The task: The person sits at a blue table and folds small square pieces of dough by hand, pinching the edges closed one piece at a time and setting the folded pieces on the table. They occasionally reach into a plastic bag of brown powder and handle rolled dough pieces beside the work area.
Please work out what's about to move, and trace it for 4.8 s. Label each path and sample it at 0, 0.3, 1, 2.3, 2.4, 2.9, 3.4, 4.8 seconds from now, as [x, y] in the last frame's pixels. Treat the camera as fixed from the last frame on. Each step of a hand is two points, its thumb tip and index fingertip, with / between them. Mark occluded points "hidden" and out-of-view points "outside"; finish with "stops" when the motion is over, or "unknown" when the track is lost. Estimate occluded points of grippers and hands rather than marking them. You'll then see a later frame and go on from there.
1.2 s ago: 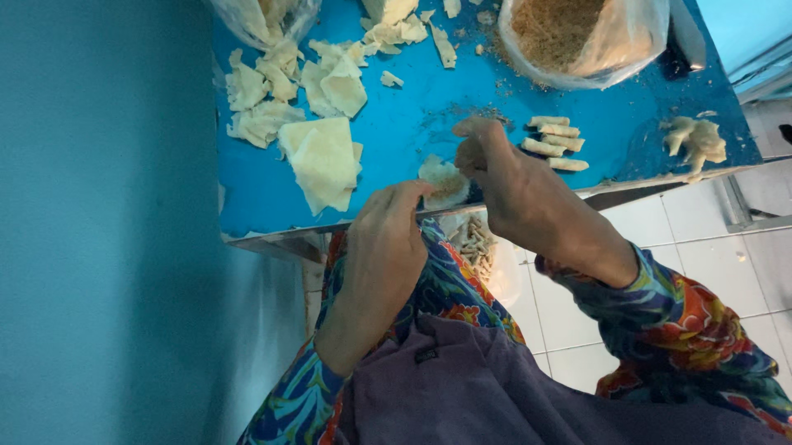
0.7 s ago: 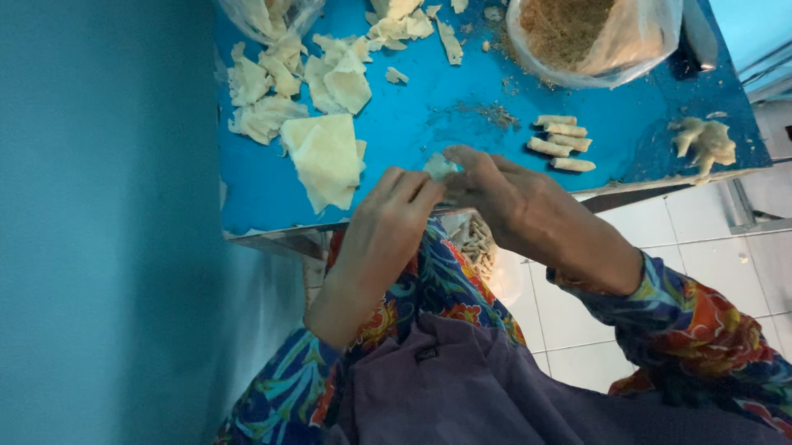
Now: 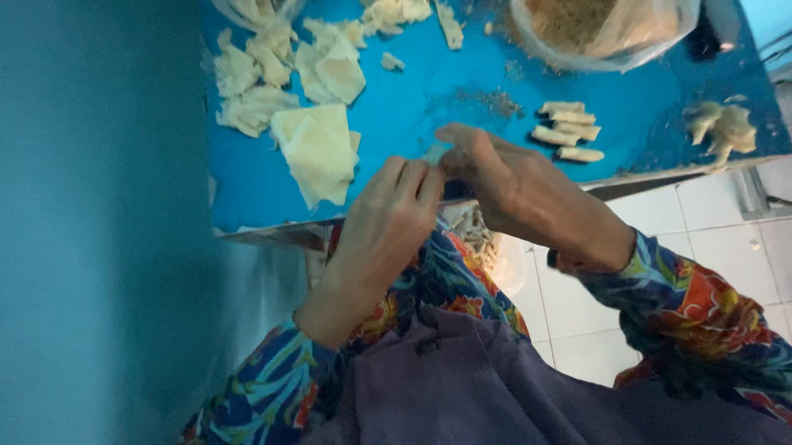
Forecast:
small square dough wrapper: [437, 159] [439, 172] [443, 177] [569, 110] stops
small square dough wrapper: [317, 142] [317, 142] [317, 142] [381, 133] [414, 143] [449, 166] [449, 166] [451, 174]
left hand: [420, 194]/[427, 175] [421, 172]/[427, 162] [415, 192]/[417, 181] [358, 123]/[351, 118] [391, 128]/[382, 116] [429, 206]/[423, 179] [430, 217]/[430, 193] [433, 213]/[436, 191]
right hand: [466, 181]/[446, 135] [456, 166]/[439, 113] [469, 174]/[453, 126] [477, 163]/[517, 72] [446, 159]/[478, 66] [608, 157]/[595, 110] [662, 185]/[636, 157] [473, 162]/[447, 136]

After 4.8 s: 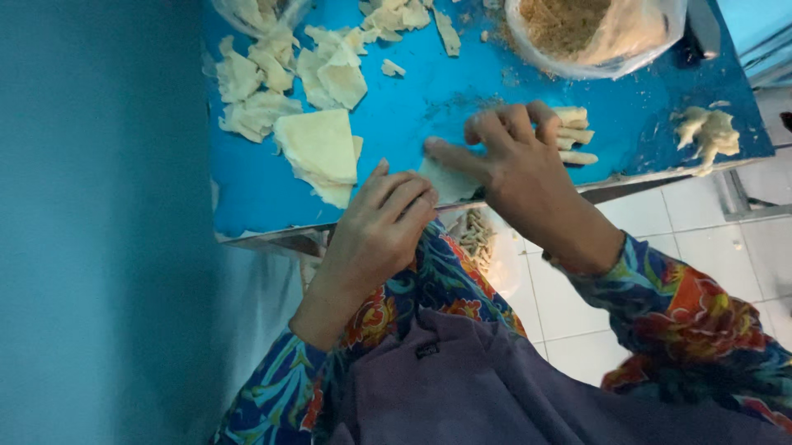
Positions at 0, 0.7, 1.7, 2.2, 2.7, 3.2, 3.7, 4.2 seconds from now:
left hand: [430, 216]/[434, 195] [426, 220]/[428, 199] [422, 201]/[412, 187] [420, 193]/[403, 186] [418, 186]/[403, 186] [426, 188]/[424, 180] [427, 206]/[438, 182] [427, 172]/[426, 168]
right hand: [469, 166]/[444, 141] [526, 30]/[530, 27] [551, 25]/outside [511, 89]/[515, 63] [483, 179]/[462, 160] [491, 167]/[477, 126] [465, 181]/[459, 136] [452, 174]/[442, 126]

